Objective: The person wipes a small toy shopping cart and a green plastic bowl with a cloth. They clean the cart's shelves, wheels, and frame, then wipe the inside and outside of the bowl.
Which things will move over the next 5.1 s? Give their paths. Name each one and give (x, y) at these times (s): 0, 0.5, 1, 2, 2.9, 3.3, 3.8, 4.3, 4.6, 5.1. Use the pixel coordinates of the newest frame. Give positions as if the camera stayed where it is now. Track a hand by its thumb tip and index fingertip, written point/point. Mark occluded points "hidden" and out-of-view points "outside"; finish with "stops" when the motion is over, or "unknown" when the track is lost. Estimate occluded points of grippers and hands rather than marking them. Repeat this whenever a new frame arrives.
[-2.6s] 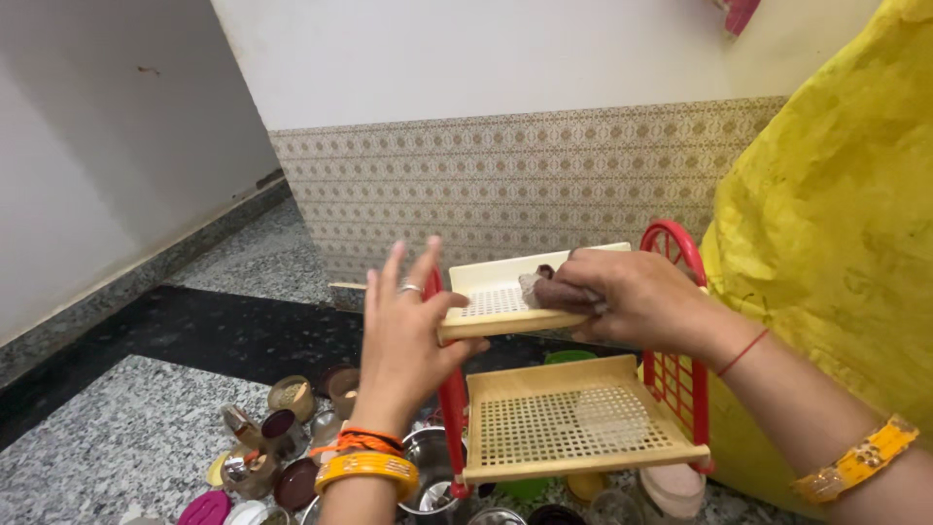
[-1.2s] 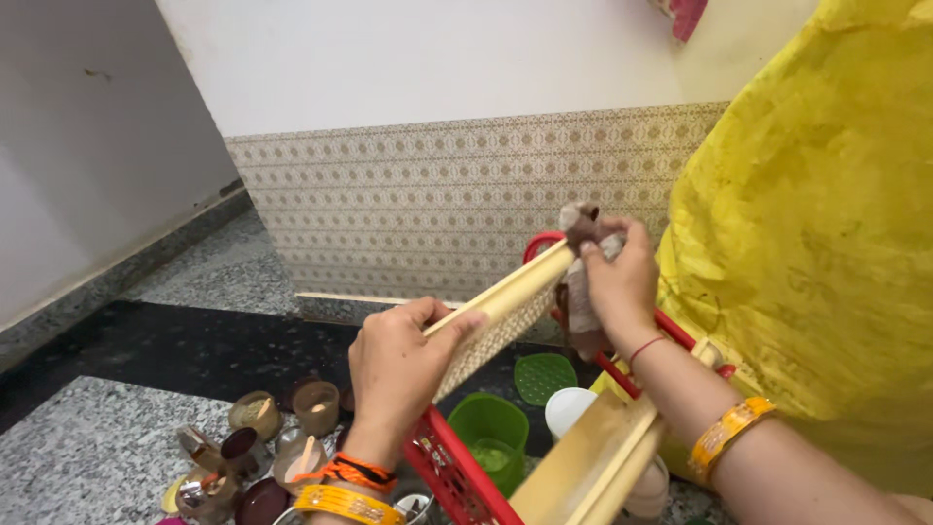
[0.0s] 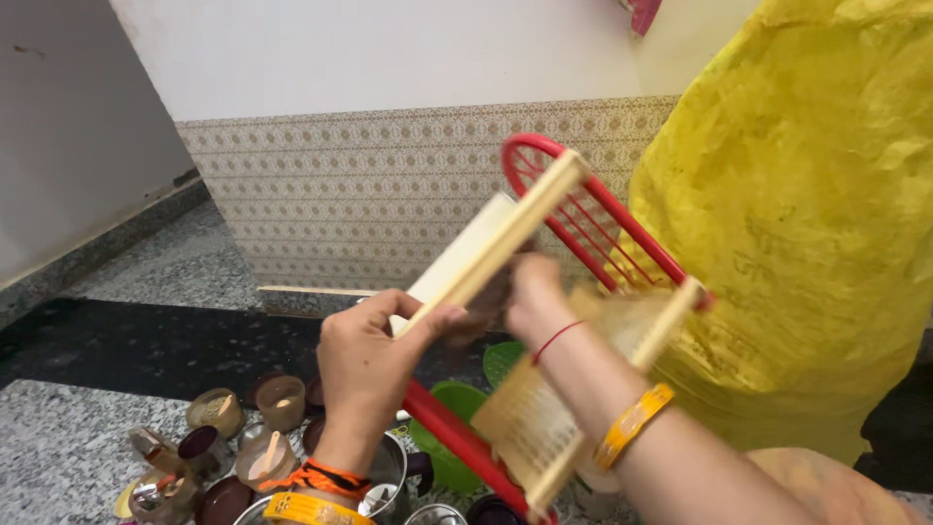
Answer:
red and cream two-tier plastic rack (toy cart): (547, 321) (519, 317) (464, 323) (485, 309) (521, 292) (506, 290) (534, 295) (477, 296) (504, 287) (471, 282)
brown and grey cloth: (488, 303) (445, 370) (528, 348) (467, 320) (359, 289) (454, 313) (454, 322) (502, 308) (489, 301) (494, 308)
left hand: (454, 307)/(422, 319) (464, 301)/(424, 316) (437, 297)/(397, 312) (399, 364)/(390, 345) (427, 357)/(377, 305) (406, 341)/(372, 301) (426, 368)/(393, 311) (384, 355)/(352, 307) (405, 355)/(366, 304) (388, 349)/(351, 299)
right hand: (514, 252)/(498, 243) (427, 329)/(404, 334) (508, 282)/(491, 283) (490, 221)/(471, 230) (390, 336)/(381, 304) (500, 343)/(453, 312) (449, 320)/(453, 301) (495, 329)/(485, 299) (483, 316)/(479, 299) (485, 338)/(489, 321)

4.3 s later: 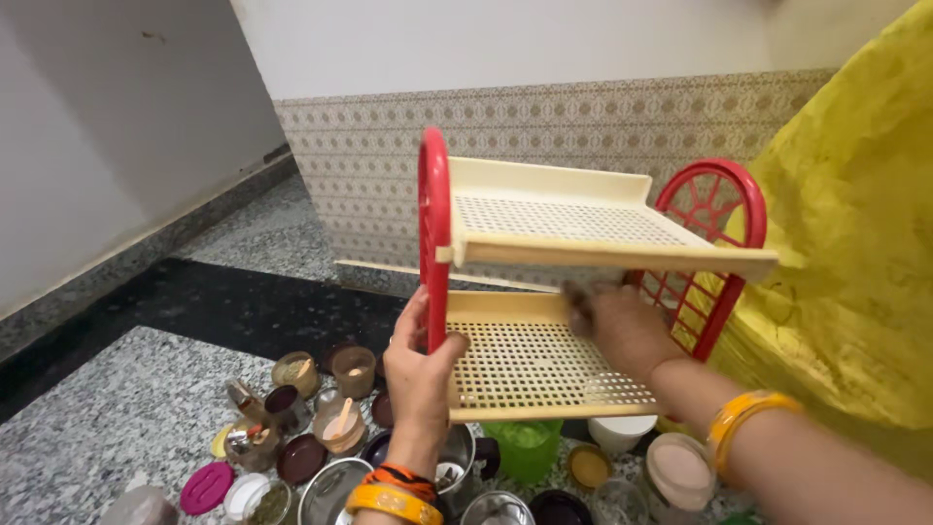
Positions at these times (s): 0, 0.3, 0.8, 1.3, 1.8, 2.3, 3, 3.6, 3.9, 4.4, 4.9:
red and cream two-tier plastic rack (toy cart): (569, 284) (600, 276) (565, 269) (556, 260) (602, 272) (599, 287) (611, 279) (563, 257) (582, 255) (640, 280) (606, 289)
brown and grey cloth: (586, 299) (574, 291) (578, 299) (499, 349) (582, 301) (609, 278) (589, 345) (552, 336) (543, 320) (520, 377) (565, 364)
left hand: (469, 337)/(436, 286) (490, 339)/(451, 283) (474, 331)/(438, 278) (472, 325)/(425, 284) (495, 331)/(457, 273) (490, 333)/(453, 291) (514, 331)/(463, 292) (467, 327)/(429, 288) (486, 326)/(443, 280) (516, 335)/(479, 285) (459, 326)/(437, 283)
right hand: (578, 321)/(567, 289) (567, 306)/(563, 288) (567, 329)/(571, 312) (518, 384)/(488, 364) (590, 305)/(587, 278) (590, 314)/(590, 305) (582, 337)/(585, 332) (536, 339)/(536, 287) (555, 346)/(540, 330) (491, 351)/(483, 332) (546, 336)/(547, 322)

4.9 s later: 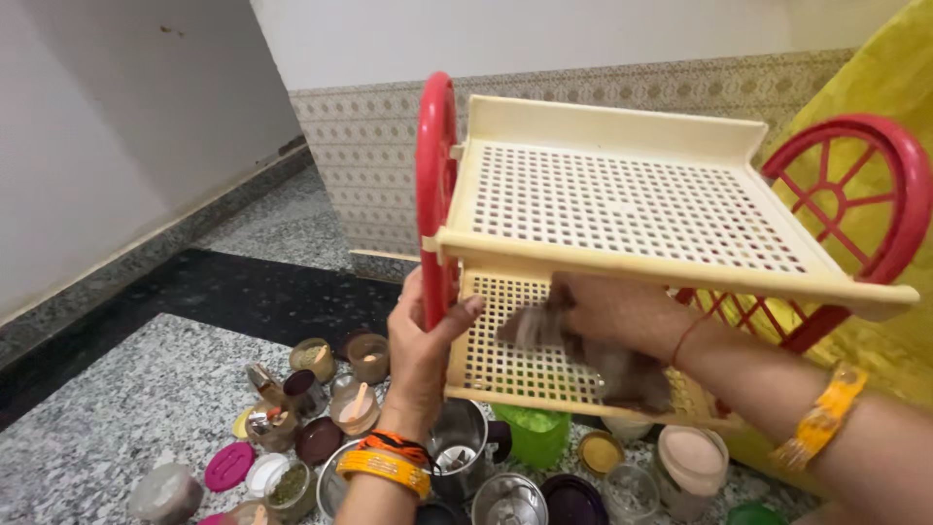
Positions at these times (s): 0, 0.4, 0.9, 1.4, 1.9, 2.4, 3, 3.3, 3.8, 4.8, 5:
red and cream two-tier plastic rack (toy cart): (627, 270) (638, 277) (644, 288) (644, 274) (649, 275) (653, 289) (653, 281) (638, 266) (521, 218) (517, 240) (527, 259)
brown and grey cloth: (583, 347) (501, 357) (550, 384) (505, 367) (507, 355) (508, 367) (519, 362) (527, 354) (644, 350) (615, 312) (610, 321)
left hand: (477, 306)/(456, 263) (500, 317)/(471, 264) (504, 312)/(472, 257) (511, 307)/(480, 254) (501, 312)/(482, 269) (516, 319)/(488, 267) (521, 314)/(492, 265) (521, 312)/(488, 260) (445, 278)/(406, 251) (439, 272)/(438, 251) (382, 273)/(413, 289)
right hand: (564, 318)/(565, 305) (485, 360)/(481, 341) (545, 369)/(562, 374) (495, 361)/(494, 344) (492, 388)/(498, 369) (493, 385)/(487, 376) (495, 374)/(495, 358) (508, 340)/(515, 326) (591, 272)/(610, 287) (601, 262)/(605, 272) (602, 268)/(602, 276)

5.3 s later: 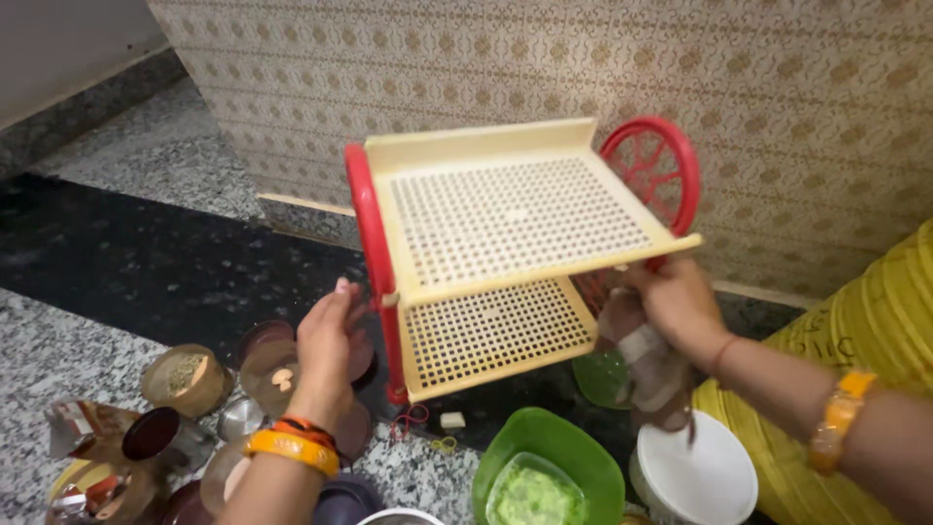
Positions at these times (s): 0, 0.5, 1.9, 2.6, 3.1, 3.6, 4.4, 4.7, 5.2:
red and cream two-tier plastic rack (toy cart): (513, 265) (488, 282) (467, 310) (484, 297) (487, 295) (501, 300) (494, 256) (515, 291) (509, 251)
brown and grey cloth: (644, 357) (606, 385) (660, 370) (627, 365) (652, 383) (683, 399) (729, 289) (702, 277) (572, 345)
left hand: (341, 289)/(358, 292) (338, 264)/(400, 249) (372, 293)/(359, 278) (448, 319)/(457, 302) (445, 307)/(449, 296) (455, 317)/(455, 320) (430, 262)/(436, 257) (419, 217)/(430, 203) (440, 142)/(440, 133)
right hand: (624, 275)/(627, 275) (593, 315)/(607, 329) (587, 292)/(617, 301) (583, 274)/(597, 295) (594, 302)/(632, 317) (605, 278)/(653, 320) (683, 167)/(724, 204) (618, 217)/(640, 202) (618, 227)/(597, 239)

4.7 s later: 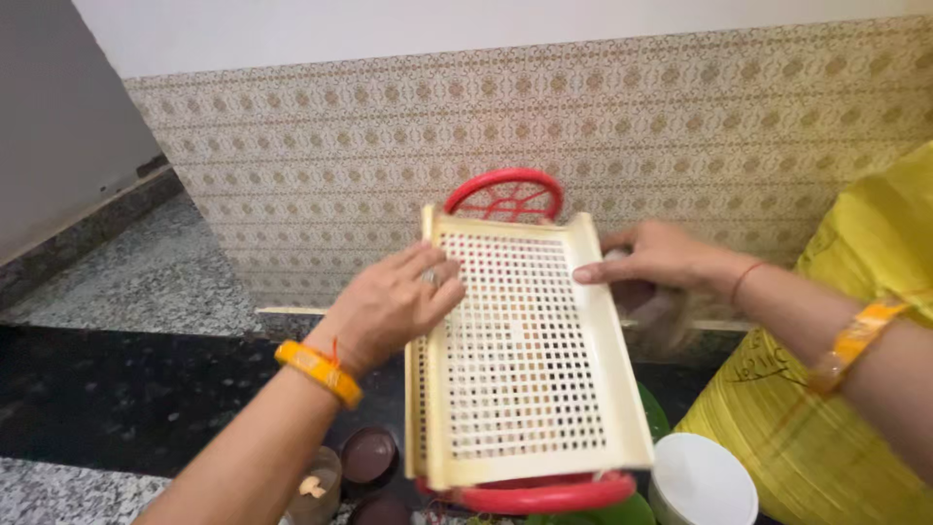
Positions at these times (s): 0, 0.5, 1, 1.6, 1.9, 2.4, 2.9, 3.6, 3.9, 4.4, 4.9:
red and cream two-tier plastic rack (toy cart): (518, 343) (497, 313) (501, 314) (450, 333) (457, 330) (480, 352) (483, 343) (494, 344) (517, 365) stops
brown and grey cloth: (653, 309) (564, 384) (578, 401) (562, 327) (620, 309) (606, 390) (629, 373) (644, 377) (616, 355) (631, 420) (691, 470)
green plastic bowl: (605, 513) (605, 513) (605, 513) (605, 513) (605, 513) (605, 513) (605, 513) (605, 513) (605, 513) (605, 513) (571, 523)
left hand: (438, 296)/(446, 284) (447, 238)/(442, 231) (482, 371)/(485, 360) (399, 303)/(349, 303) (389, 318)/(401, 317) (444, 337)/(446, 330) (463, 377)/(456, 371) (476, 371)/(485, 355) (579, 393)/(559, 374) (646, 414)/(674, 451) (517, 489)/(509, 464)
right hand: (584, 273)/(595, 259) (581, 280)/(566, 292) (582, 295)/(560, 314) (513, 246)/(507, 267) (553, 248)/(596, 273) (575, 322)/(574, 334) (567, 313)/(600, 334) (584, 318)/(613, 330) (620, 265)/(616, 293) (646, 448)/(614, 373) (672, 447)/(653, 400)

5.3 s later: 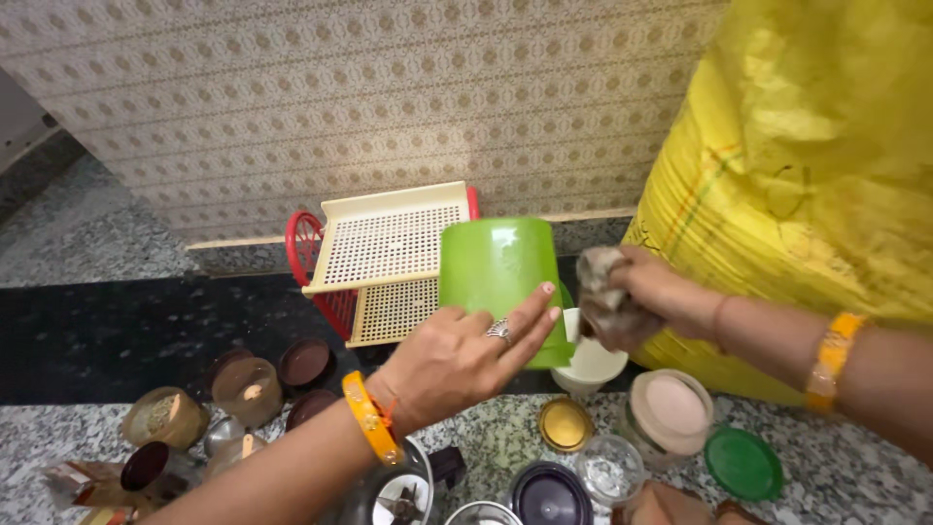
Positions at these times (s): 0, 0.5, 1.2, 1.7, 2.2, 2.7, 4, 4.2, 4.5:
brown and grey cloth: (609, 299) (586, 262) (504, 336) (525, 277) (524, 242) (488, 336) (489, 282) (502, 296) (485, 354)
green plastic bowl: (503, 289) (498, 275) (528, 340) (569, 285) (560, 281) (513, 261) (512, 309) (532, 295) (503, 279)
left hand: (501, 343)/(542, 308) (508, 350)/(557, 312) (490, 302)/(501, 272) (523, 249)/(523, 221) (513, 236)/(521, 211) (466, 233)/(461, 212) (482, 263)/(485, 237) (487, 254)/(493, 224) (456, 277)/(470, 237)
right hand: (609, 282)/(598, 263) (574, 252)/(565, 235) (527, 370)/(502, 353) (502, 272)/(493, 279) (525, 286)/(521, 266) (478, 313)/(460, 297) (504, 316)/(505, 303) (497, 325)/(511, 316) (477, 343)/(470, 359)

